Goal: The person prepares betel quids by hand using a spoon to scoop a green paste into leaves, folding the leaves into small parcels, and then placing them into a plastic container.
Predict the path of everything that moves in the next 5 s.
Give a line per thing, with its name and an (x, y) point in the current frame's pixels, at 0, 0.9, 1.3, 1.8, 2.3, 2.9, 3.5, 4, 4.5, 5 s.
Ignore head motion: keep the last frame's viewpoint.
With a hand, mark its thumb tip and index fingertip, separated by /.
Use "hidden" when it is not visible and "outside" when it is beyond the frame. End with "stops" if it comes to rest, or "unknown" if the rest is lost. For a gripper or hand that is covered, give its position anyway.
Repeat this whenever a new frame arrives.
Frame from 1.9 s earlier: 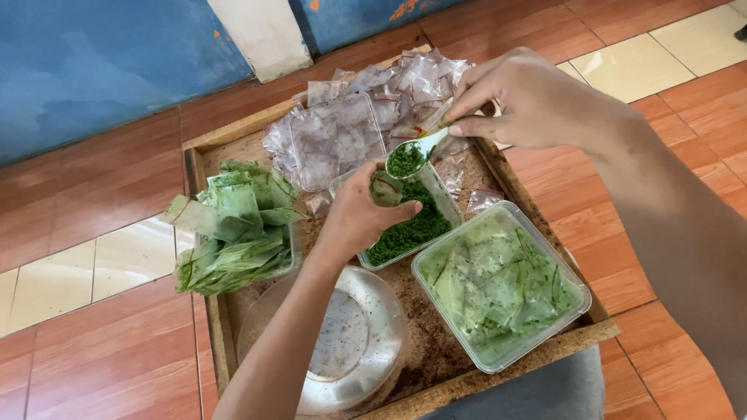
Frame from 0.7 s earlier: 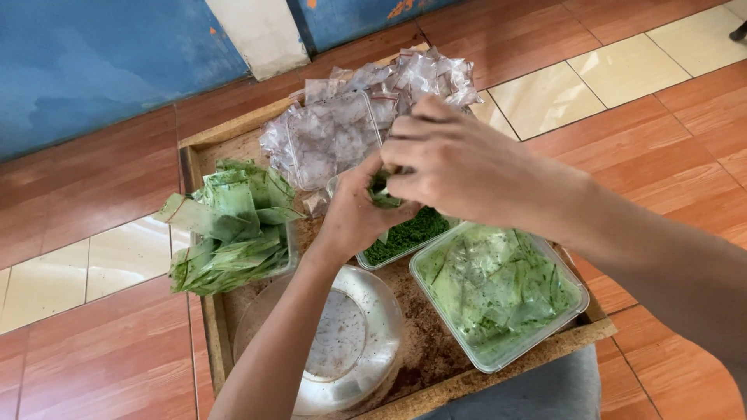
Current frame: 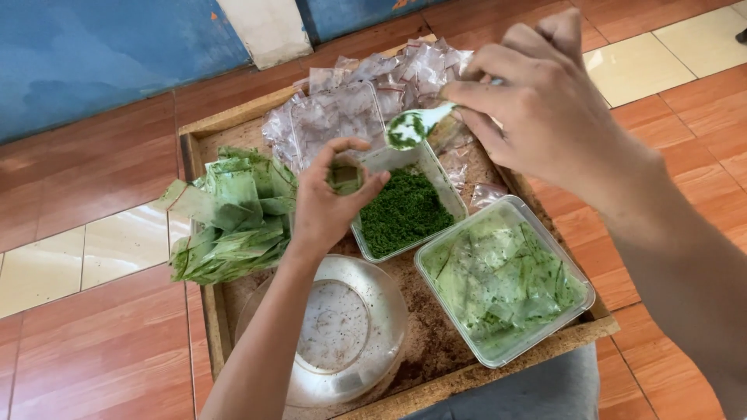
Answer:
white plastic spoon: (439, 113) (421, 192) (444, 130) (411, 154) hidden hidden hidden (485, 185) (466, 240) (437, 187)
small green-stained zip bag: (345, 178) (327, 180) (348, 181) (385, 190) (384, 194) (383, 192) (390, 198) (337, 206) (331, 229) (327, 230)
left hand: (384, 179)/(369, 149) (368, 177)/(334, 132) (384, 184)/(358, 138) (420, 197)/(396, 141) (430, 209)/(405, 135) (421, 201)/(403, 138) (429, 211)/(403, 141) (385, 202)/(340, 138) (383, 229)/(337, 160) (379, 225)/(337, 161)
right hand: (452, 104)/(445, 92) (428, 190)/(421, 192) (451, 137)/(440, 126) (426, 150)/(417, 149) (410, 206)/(400, 193) (410, 197)/(402, 186) (419, 207)/(412, 188) (509, 187)/(512, 184) (481, 249)/(484, 241) (449, 189)/(439, 189)

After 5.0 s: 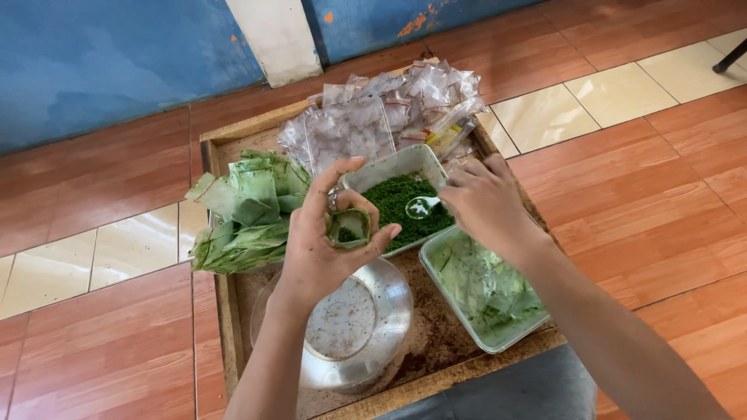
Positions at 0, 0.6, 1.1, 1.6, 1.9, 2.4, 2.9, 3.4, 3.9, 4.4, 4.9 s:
white plastic spoon: (444, 198) (427, 194) (434, 162) (416, 156) (412, 169) (421, 156) (430, 143) (438, 131) (415, 215) (420, 201) (433, 149)
small green-stained zip bag: (348, 229) (344, 218) (349, 195) (392, 186) (399, 190) (414, 212) (417, 220) (350, 191) (339, 193) (336, 192) (382, 202)
left hand: (395, 226)/(360, 165) (382, 220)/(354, 157) (386, 205)/(342, 128) (429, 196)/(388, 110) (435, 196)/(403, 113) (450, 235)/(441, 132) (449, 236)/(444, 155) (389, 194)/(344, 128) (378, 187)/(327, 134) (378, 185)/(326, 133) (414, 210)/(385, 143)
right hand: (454, 201)/(445, 201) (428, 198)/(424, 192) (441, 163)/(439, 156) (434, 143)/(425, 149) (423, 167)/(417, 163) (422, 186)/(449, 208) (418, 220)/(420, 217) (448, 126)/(447, 116) (417, 212)/(423, 213) (422, 198)/(413, 194) (447, 148)/(442, 135)

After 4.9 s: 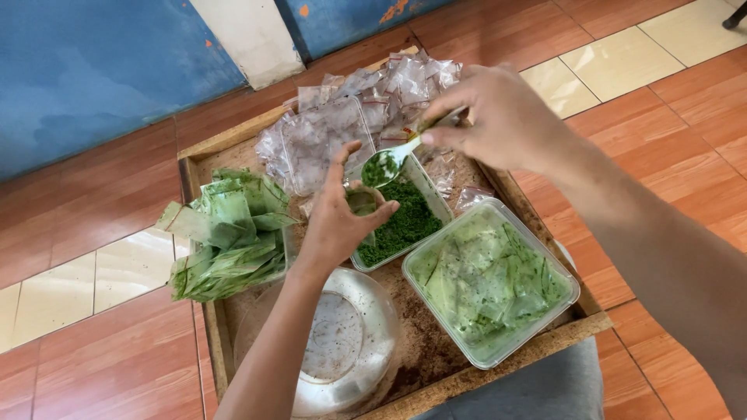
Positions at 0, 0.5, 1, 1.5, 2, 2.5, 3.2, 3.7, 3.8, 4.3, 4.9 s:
white plastic spoon: (412, 144) (394, 189) (382, 204) (402, 163) (411, 200) stops
small green-stained zip bag: (363, 204) (374, 210) (378, 216) (365, 210) (361, 200) (416, 207) (410, 268) (413, 267) (416, 270) (417, 272) (354, 315)
left hand: (397, 210)/(361, 142) (410, 218)/(383, 149) (417, 219)/(387, 147) (399, 213)/(363, 144) (382, 170)/(318, 127) (411, 262)/(369, 194) (400, 319)/(361, 281) (404, 320)/(345, 277) (405, 319)/(345, 272) (406, 319)/(347, 274) (343, 327)/(294, 290)
right hand: (424, 143)/(418, 130) (406, 182)/(398, 191) (394, 210)/(394, 202) (412, 158)/(403, 151) (403, 199)/(393, 191) (425, 254)/(423, 224) (421, 304)/(422, 299) (422, 309)/(421, 294) (419, 314)/(417, 277) (421, 313)/(418, 287) (405, 309)/(396, 280)

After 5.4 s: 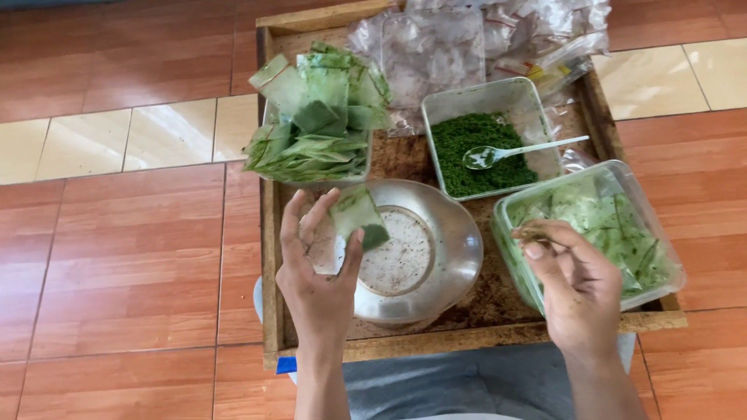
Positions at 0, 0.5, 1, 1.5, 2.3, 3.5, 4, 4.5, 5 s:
small green-stained zip bag: (358, 218) (352, 222) (352, 222) (360, 218) (329, 130) (305, 99) stops
small green-stained zip bag: hidden hidden hidden hidden hidden hidden hidden (591, 272) (604, 280)
left hand: (360, 229)/(297, 192) (313, 245)/(256, 219) (323, 211)/(298, 186) (345, 208)/(330, 176) (301, 138)/(283, 112) (427, 300)/(418, 266) (627, 346)/(619, 323) (624, 339)/(614, 321) (599, 321)/(583, 285)
right hand: (528, 255)/(526, 231) (529, 245)/(532, 222) (523, 247)/(527, 228) (526, 241)/(526, 223) (523, 260)/(514, 245) (609, 228)/(616, 213) (524, 256)/(513, 248) (559, 264)/(566, 254) (640, 295)/(643, 294)

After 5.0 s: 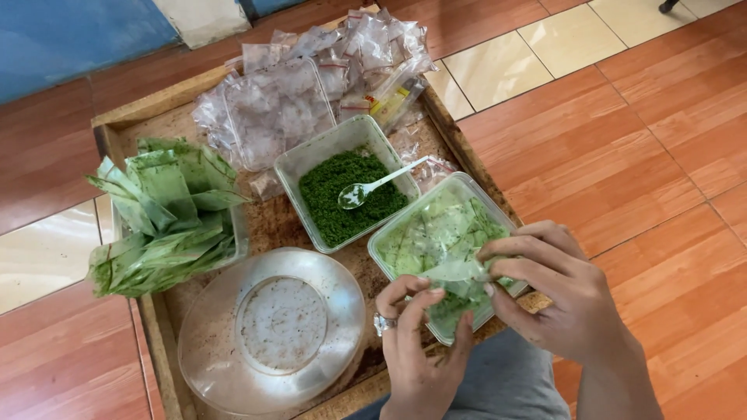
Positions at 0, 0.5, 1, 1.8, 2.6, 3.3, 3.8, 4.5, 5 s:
white plastic spoon: (383, 181) (383, 181) (383, 181) (383, 181) (383, 181) (383, 181) (383, 181) (368, 193) (361, 188)
small green-stained zip bag: (458, 278) (452, 316) (432, 302) (395, 346) (395, 342) (399, 329) (404, 321) (274, 274) (240, 243)
left hand: (468, 314)/(440, 289) (435, 325)/(427, 290) (424, 336)/(397, 305) (408, 336)/(398, 314) (415, 343)/(404, 312) (433, 334)/(404, 302) (397, 313)/(403, 288) (335, 266)/(292, 245) (305, 226)/(281, 225)
right hand: (485, 283)/(488, 281) (482, 320)/(489, 328) (474, 319)/(476, 318) (427, 389)/(420, 377) outside/(409, 359) outside/(406, 356) outside/(390, 349) (368, 208)/(375, 188) (373, 180)/(381, 185)

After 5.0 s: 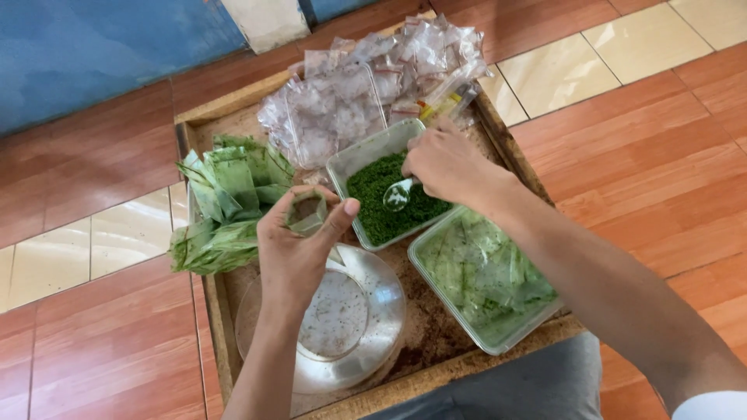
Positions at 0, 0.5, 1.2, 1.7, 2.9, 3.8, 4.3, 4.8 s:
white plastic spoon: (413, 181) (411, 185) (421, 134) (417, 84) (406, 189) (426, 131) (388, 149) (426, 136)
small green-stained zip bag: (308, 217) (318, 206) (383, 169) (343, 149) (322, 161) (339, 166) (370, 173) (335, 157)
left hand: (367, 206)/(344, 204) (365, 198)/(347, 195) (409, 185)/(394, 173) (383, 151)/(372, 145) (367, 154)/(332, 119) (382, 171)/(335, 122) (407, 176)/(385, 130) (377, 155)/(357, 127)
right hand: (426, 173)/(434, 179) (415, 187)/(408, 189) (432, 137)/(419, 129) (424, 78)/(426, 83) (407, 189)/(406, 190) (436, 125)/(427, 122) (393, 144)/(388, 147) (451, 135)/(430, 133)

